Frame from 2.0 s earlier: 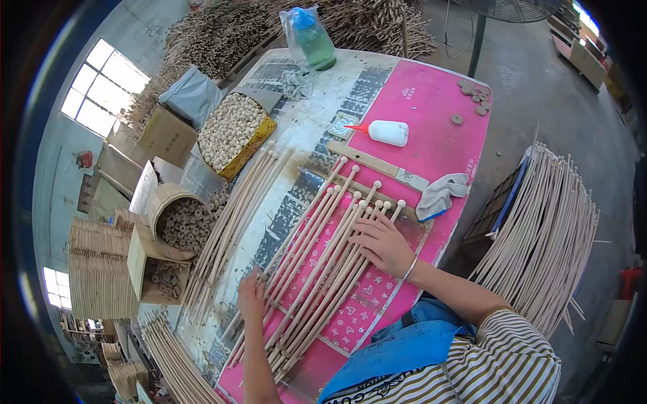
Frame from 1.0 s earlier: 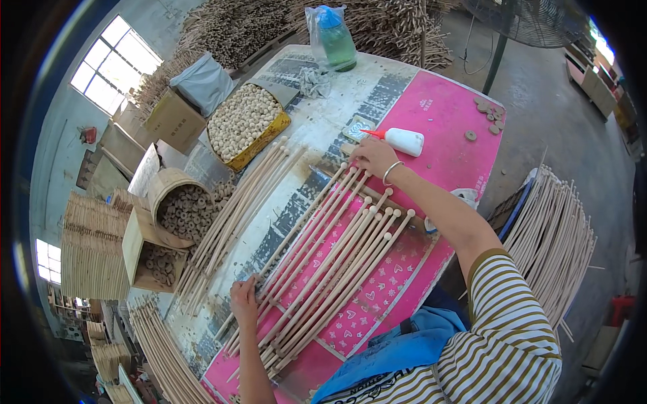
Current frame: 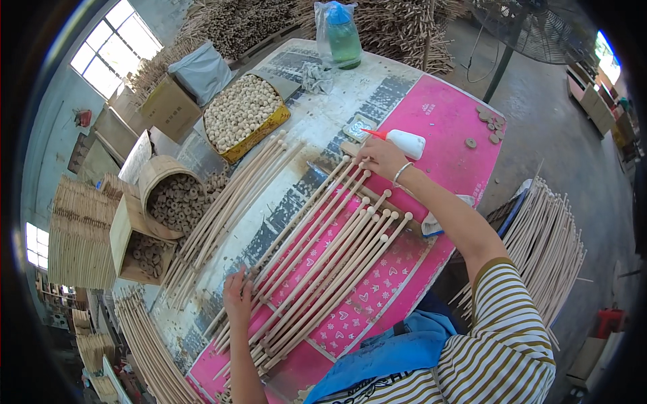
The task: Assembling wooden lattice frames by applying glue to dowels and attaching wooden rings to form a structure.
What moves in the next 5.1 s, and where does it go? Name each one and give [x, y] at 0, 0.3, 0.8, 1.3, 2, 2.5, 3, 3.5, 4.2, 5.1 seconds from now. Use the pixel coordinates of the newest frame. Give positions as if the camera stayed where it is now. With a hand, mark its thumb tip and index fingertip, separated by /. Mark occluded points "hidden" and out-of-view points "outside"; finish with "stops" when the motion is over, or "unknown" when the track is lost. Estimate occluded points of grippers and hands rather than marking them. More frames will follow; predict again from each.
ball-tipped wooden dowel with ring: [273, 245] [260, 234] [260, 234] [260, 234] hidden hidden hidden hidden hidden hidden
small bunch of ball-tipped dowels: [300, 283] [302, 290] [298, 282] [309, 264] [292, 249] [291, 242] [288, 241] [285, 238] [285, 238] hidden
small bunch of ball-tipped dowels: hidden hidden hidden [323, 293] [323, 293] [323, 293] [323, 293] [323, 293] [324, 299] [328, 272]
left hand: [248, 283]/[244, 269] [286, 312]/[276, 291] [278, 309]/[277, 294] [295, 292]/[292, 278] [269, 276]/[271, 265] [273, 251]/[273, 242] [267, 250]/[272, 237] [302, 296]/[296, 273] [307, 310]/[309, 296] [333, 292]/[327, 266]
right hand: [365, 166]/[360, 162] [370, 208]/[365, 202] [379, 210]/[371, 195] [390, 204]/[384, 190] [391, 201]/[386, 192] [392, 201]/[386, 193] [395, 199]/[390, 191] [382, 196]/[382, 194] [399, 234]/[392, 225] [398, 199]/[390, 190]

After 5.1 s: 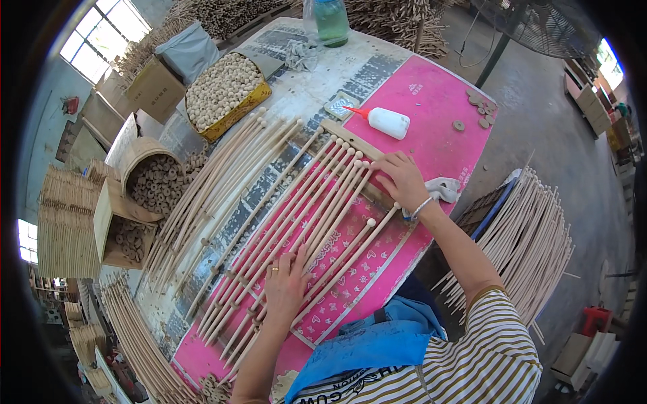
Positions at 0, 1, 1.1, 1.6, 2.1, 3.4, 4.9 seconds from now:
white work glove with blue cuff: [443, 189] [443, 189] [443, 189] [443, 189] [443, 189] [443, 189] [444, 174]
ball-tipped wooden dowel with ring: [326, 288] [329, 286] [328, 288] [329, 269] stops
ball-tipped wooden dowel with ring: [306, 297] [308, 294] [309, 293] [321, 265] [322, 257] stops
left hand: [310, 276]/[304, 248] [320, 298]/[316, 276] [320, 307]/[321, 285] [328, 265]/[336, 244] [335, 256]/[340, 237] [249, 196]/[247, 175] [285, 208]/[271, 186]
right hand: [379, 181]/[370, 170] [395, 213]/[390, 204] [394, 217]/[391, 211] [389, 194]/[387, 188] [382, 176]/[373, 167] [382, 182]/[379, 178] [433, 179]/[421, 170]

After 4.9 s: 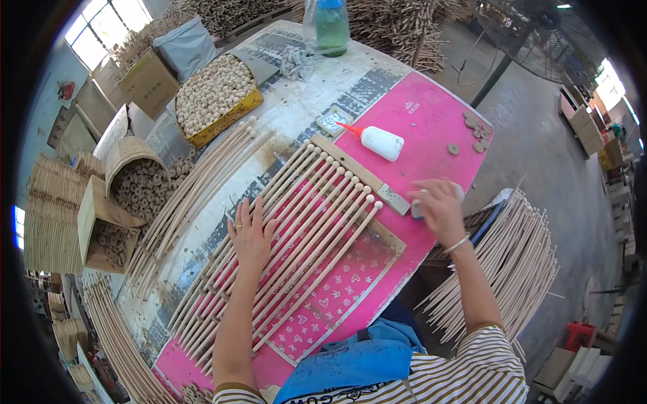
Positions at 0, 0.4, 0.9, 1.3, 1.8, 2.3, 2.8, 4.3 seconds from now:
white glue bottle with red nozzle: [380, 142] [380, 142] [380, 142] [380, 140] [335, 157] [331, 159] [336, 163] [349, 181]
right hand: [425, 204]/[413, 195] [378, 208]/[376, 203] [389, 155]/[400, 130] [380, 154]/[389, 132] [343, 169]/[344, 144] [341, 169]/[342, 145] [344, 173]/[347, 149] [358, 191]/[359, 167]

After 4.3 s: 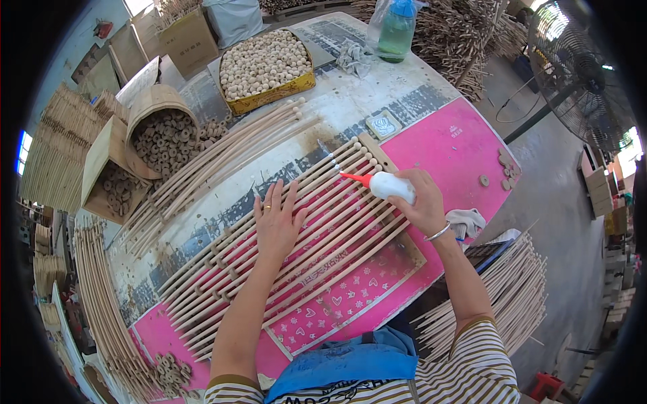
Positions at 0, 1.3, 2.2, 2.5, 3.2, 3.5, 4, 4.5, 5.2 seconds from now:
white glue bottle with red nozzle: [390, 187] [399, 206] [411, 221] [413, 228] [420, 239] [420, 242] [426, 250] [434, 260] [439, 270]
right hand: [393, 199]/[400, 175] [401, 216]/[410, 194] [409, 233]/[420, 210] [411, 240]/[422, 216] [416, 249]/[429, 227] [417, 251]/[429, 230] [420, 261]/[434, 239] [426, 269]/[441, 248] [429, 279]/[444, 259]

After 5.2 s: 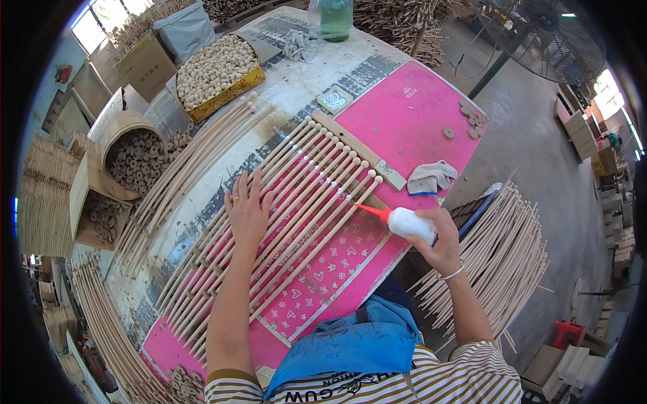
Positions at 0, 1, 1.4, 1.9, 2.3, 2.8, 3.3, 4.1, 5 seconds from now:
white glue bottle with red nozzle: [409, 224] [380, 119] hidden hidden hidden hidden [376, 123] stops
ball-tipped wooden dowel with ring: [307, 260] [307, 260] [262, 286] [260, 274] [261, 281] [246, 327] [259, 311] [294, 302] [312, 287]
right hand: [409, 239]/[420, 216] [380, 121]/[382, 105] [290, 270]/[284, 268] [292, 302]/[283, 302] [293, 295]/[286, 292] [289, 247]/[285, 246] [253, 322]/[242, 313] [314, 262]/[306, 253] [359, 241]/[350, 232]

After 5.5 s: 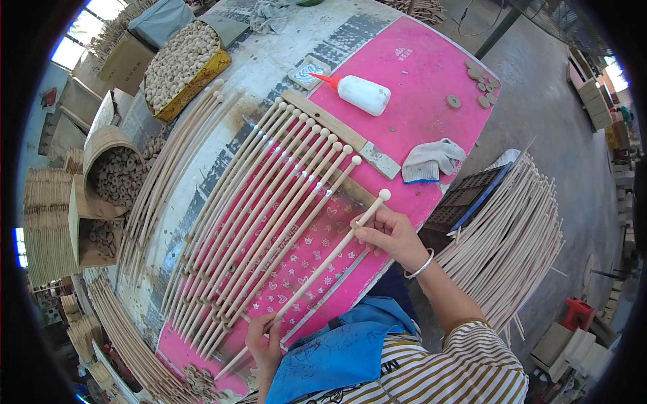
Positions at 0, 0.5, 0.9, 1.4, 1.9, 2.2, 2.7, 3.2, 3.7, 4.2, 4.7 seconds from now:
ball-tipped wooden dowel with ring: [308, 282] [304, 266] [296, 262] [291, 265] stops
ball-tipped wooden dowel with ring: [280, 256] [280, 256] [280, 256] [276, 249] [309, 261] [291, 292] [301, 286] [299, 295] [302, 296] [302, 288] [305, 271]
left hand: [276, 321]/[273, 316] [280, 301]/[276, 294] [271, 295]/[262, 284] [250, 297]/[247, 285] [247, 345]/[234, 326] [281, 318]/[271, 294] [285, 317]/[267, 286] [281, 327]/[278, 307] [287, 324]/[287, 307] [296, 307]/[294, 291] [300, 288]/[301, 269]
right hand: [357, 230]/[355, 227] [359, 208]/[368, 210] [362, 210]/[367, 209] [343, 235]/[339, 227] [329, 229]/[319, 241] [293, 283]/[286, 292] [303, 296]/[291, 281] [337, 252]/[327, 239] [347, 253]/[340, 237] [361, 229]/[366, 223] [363, 216]/[364, 200]

